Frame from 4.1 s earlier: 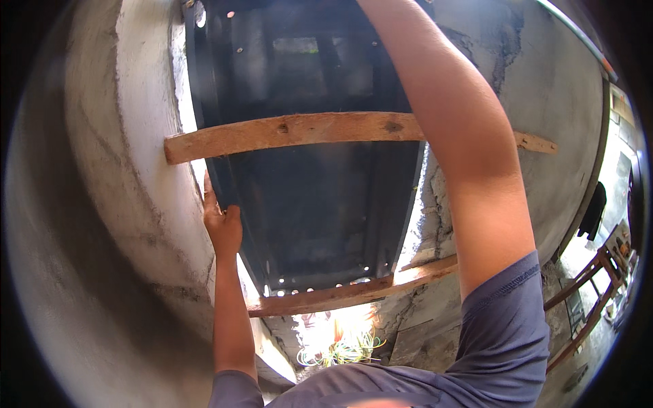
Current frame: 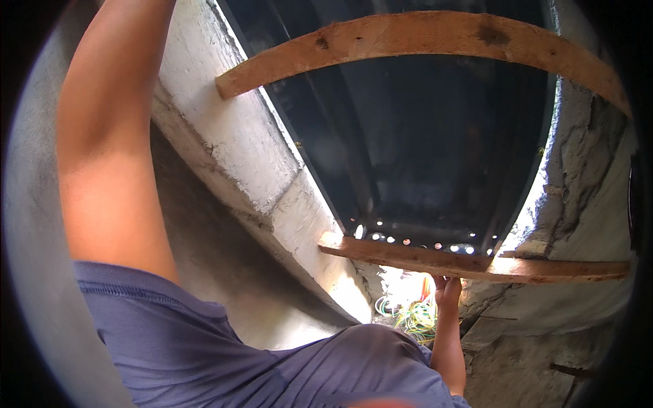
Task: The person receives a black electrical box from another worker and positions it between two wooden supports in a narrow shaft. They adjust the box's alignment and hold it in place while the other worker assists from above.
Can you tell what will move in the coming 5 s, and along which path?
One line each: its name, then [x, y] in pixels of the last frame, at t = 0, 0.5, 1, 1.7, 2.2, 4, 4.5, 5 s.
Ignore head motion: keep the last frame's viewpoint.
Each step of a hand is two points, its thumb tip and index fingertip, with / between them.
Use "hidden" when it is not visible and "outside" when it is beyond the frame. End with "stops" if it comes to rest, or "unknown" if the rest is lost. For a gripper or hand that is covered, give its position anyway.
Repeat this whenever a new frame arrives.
black electrical box: [408, 87] [415, 68] [416, 67] [413, 97] [404, 103] [394, 85] [419, 84] [440, 74]
right hand: [454, 266]/[448, 261] [440, 267]/[437, 262] [443, 265]/[439, 260] [454, 267]/[439, 268] [446, 267]/[437, 270] outside outside unknown

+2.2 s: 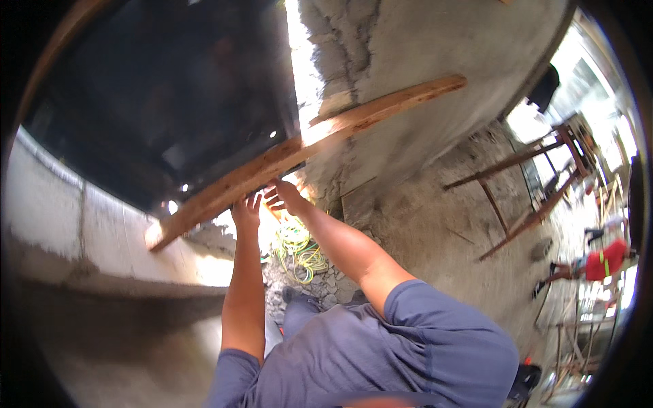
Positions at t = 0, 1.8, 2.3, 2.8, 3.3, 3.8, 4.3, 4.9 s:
black electrical box: [153, 66] [137, 56] [168, 41] [191, 19] [180, 24] [177, 29] [174, 29] [173, 23]
left hand: [238, 192]/[241, 187] [234, 188]/[236, 180] [238, 187]/[240, 184] [247, 183]/[247, 179] [248, 183]/[246, 179] [244, 186]/[244, 184] [244, 188]/[242, 182] [260, 208]/[265, 213]
right hand: [272, 180]/[268, 189] [424, 300]/[423, 299] [425, 262]/[425, 257] unknown

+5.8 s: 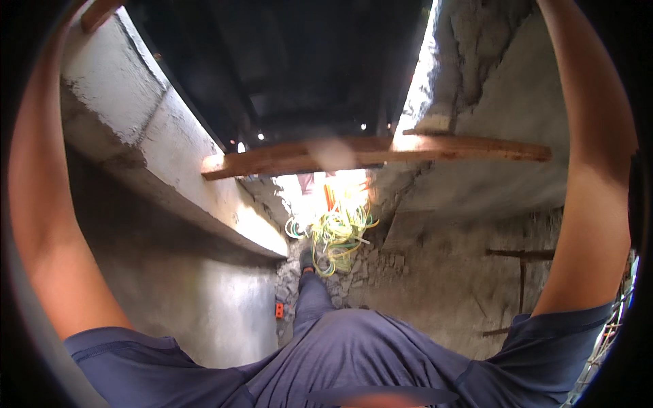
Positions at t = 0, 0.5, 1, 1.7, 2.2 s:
black electrical box: outside outside outside [249, 11] [249, 11]

